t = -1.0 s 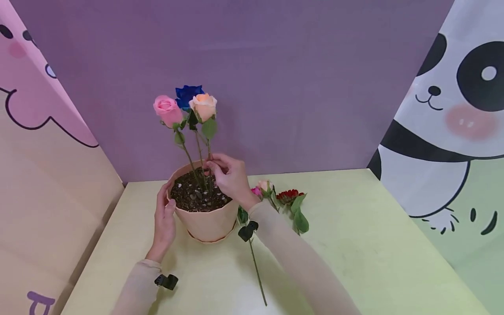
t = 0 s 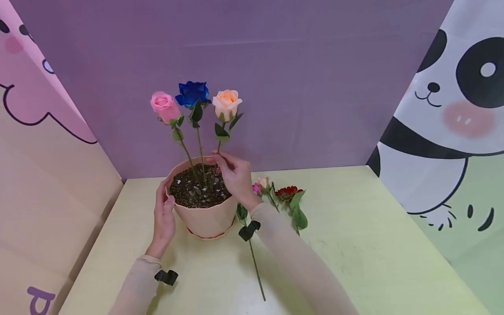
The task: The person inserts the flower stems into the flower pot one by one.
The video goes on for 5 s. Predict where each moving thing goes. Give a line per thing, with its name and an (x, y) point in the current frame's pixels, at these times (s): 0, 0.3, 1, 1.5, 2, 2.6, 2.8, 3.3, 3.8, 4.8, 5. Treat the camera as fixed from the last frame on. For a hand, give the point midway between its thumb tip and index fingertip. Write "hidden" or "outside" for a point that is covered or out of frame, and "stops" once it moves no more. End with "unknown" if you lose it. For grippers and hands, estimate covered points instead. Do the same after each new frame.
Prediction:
peach rose: (226, 108) (222, 86) (199, 104) (209, 104) stops
right hand: (223, 156) (222, 143) (216, 157) (226, 153) (242, 160) (267, 172) (275, 178) (294, 193) (306, 215) (304, 232) (304, 229)

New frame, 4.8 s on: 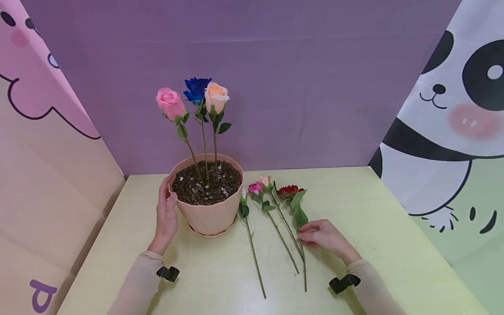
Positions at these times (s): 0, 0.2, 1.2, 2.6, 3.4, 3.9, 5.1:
red sunflower: (291, 193) (291, 192) (297, 156) (316, 95) (238, 115) (210, 116) (199, 118)
right hand: (306, 231) (306, 229) (303, 198) (274, 148) (231, 160) (220, 161) (219, 163)

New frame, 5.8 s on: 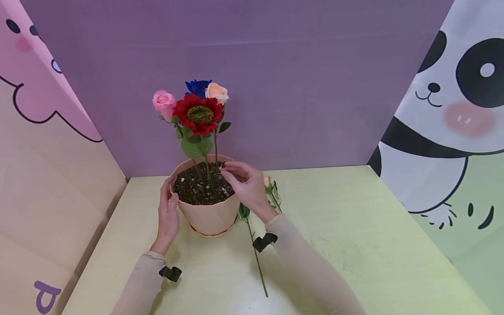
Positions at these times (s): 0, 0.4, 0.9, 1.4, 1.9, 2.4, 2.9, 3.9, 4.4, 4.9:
peach rose: (269, 183) (269, 183) (269, 183) (269, 183) (269, 183) (266, 183) (268, 181) (281, 150) (290, 134) (288, 119)
right hand: (234, 169) (256, 171) (275, 181) (289, 197) (290, 208) (290, 211) (290, 210) (294, 191) (292, 180) (288, 169)

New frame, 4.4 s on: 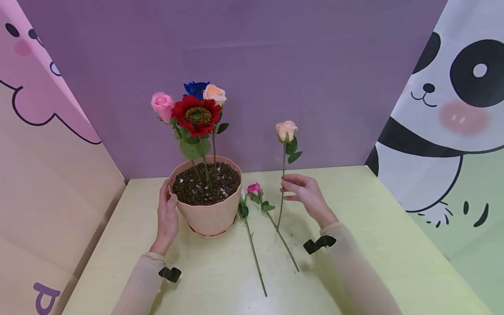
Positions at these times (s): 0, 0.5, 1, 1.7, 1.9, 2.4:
peach rose: (287, 134) (285, 119) (293, 101) (287, 82) (263, 88) (220, 105)
right hand: (290, 180) (286, 170) (282, 157) (265, 141) (251, 146) (231, 159)

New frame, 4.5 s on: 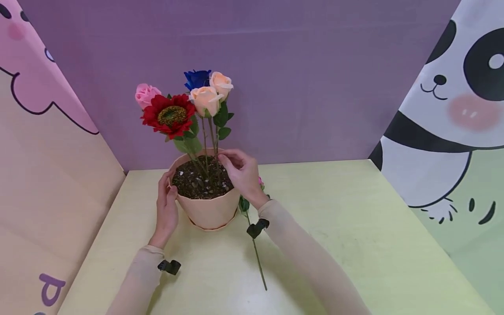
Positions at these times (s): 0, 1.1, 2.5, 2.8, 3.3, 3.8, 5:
magenta rose: (261, 182) (261, 182) (261, 182) (261, 182) (257, 185) (258, 185) (272, 147)
right hand: (230, 156) (263, 168) (284, 204) (284, 211) (283, 215) (283, 215) (289, 185)

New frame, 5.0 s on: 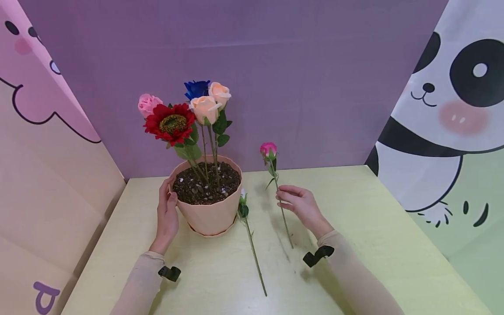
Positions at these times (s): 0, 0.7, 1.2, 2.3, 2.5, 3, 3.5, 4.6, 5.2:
magenta rose: (269, 152) (289, 119) (297, 102) (274, 95) (264, 99) (246, 104) (235, 103) stops
right hand: (287, 190) (292, 166) (286, 154) (254, 143) (248, 147) (239, 152) (232, 153) (238, 154) (254, 159)

